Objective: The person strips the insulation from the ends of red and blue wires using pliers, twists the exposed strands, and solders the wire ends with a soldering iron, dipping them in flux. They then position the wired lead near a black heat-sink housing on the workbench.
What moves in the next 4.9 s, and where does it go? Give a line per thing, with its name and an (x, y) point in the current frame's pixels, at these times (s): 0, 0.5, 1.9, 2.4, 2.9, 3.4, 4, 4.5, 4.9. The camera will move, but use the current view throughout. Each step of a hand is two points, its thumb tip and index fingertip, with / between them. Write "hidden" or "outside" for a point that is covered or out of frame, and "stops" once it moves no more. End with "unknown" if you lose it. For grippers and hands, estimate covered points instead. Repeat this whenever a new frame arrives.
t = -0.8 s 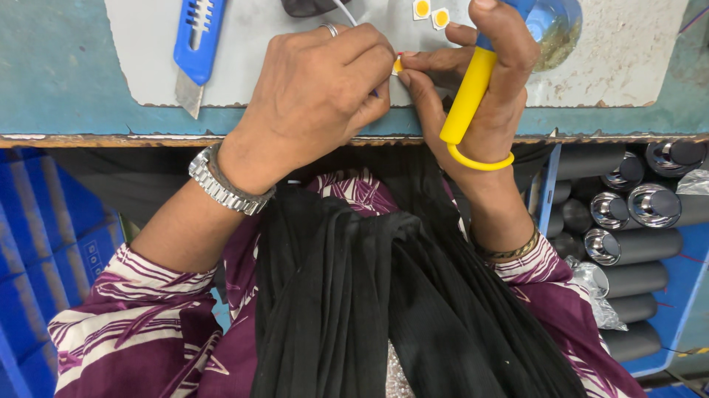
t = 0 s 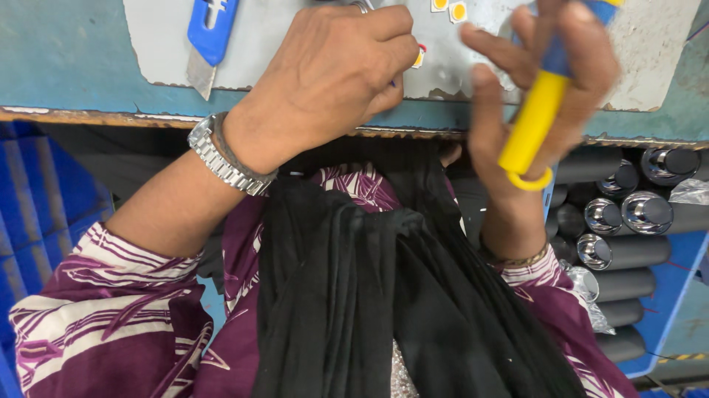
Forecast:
yellow and blue soldering iron: (571, 33) outside outside (547, 180) (564, 192) (452, 199) (389, 38) (388, 95) (395, 149)
white lead with red and blue wires: (367, 6) (369, 3) (371, 8) (370, 6) outside (384, 29) stops
left hand: (383, 76)/(382, 64) (396, 83)/(395, 63) (394, 81)/(381, 75) (381, 69)/(378, 68) (380, 71)/(374, 62) (445, 238)/(446, 211) (339, 50)/(396, 107) (395, 126)/(370, 133) (424, 175)/(377, 181)
right hand: (484, 70)/(574, 34) outside outside (515, 197)/(541, 191) (524, 206)/(555, 199) (428, 209)/(476, 209) (394, 207)/(394, 194) (416, 181)/(421, 171) (421, 157)/(427, 146)

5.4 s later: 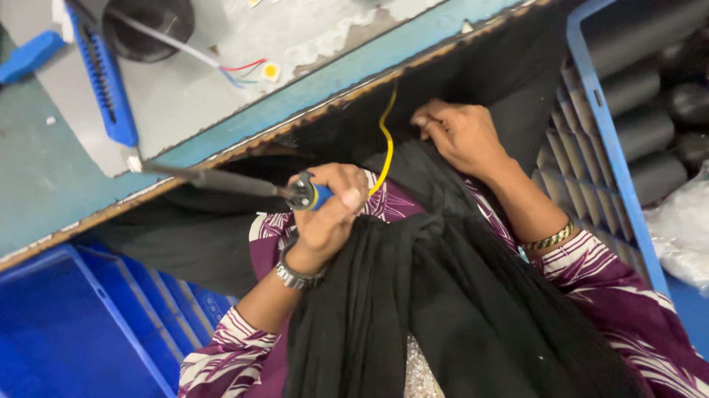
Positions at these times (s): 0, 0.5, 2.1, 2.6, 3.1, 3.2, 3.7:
yellow and blue soldering iron: (307, 196) (395, 145) (475, 33) (367, 108) (299, 114) (294, 112) (309, 68)
left hand: (352, 197)/(343, 208) (417, 160)/(408, 162) (482, 79)/(485, 65) (394, 131)/(392, 125) (334, 129)/(332, 124) (331, 126)/(327, 122) (334, 91)/(340, 87)
right hand: (428, 122)/(422, 123) (451, 45)/(421, 28) unknown

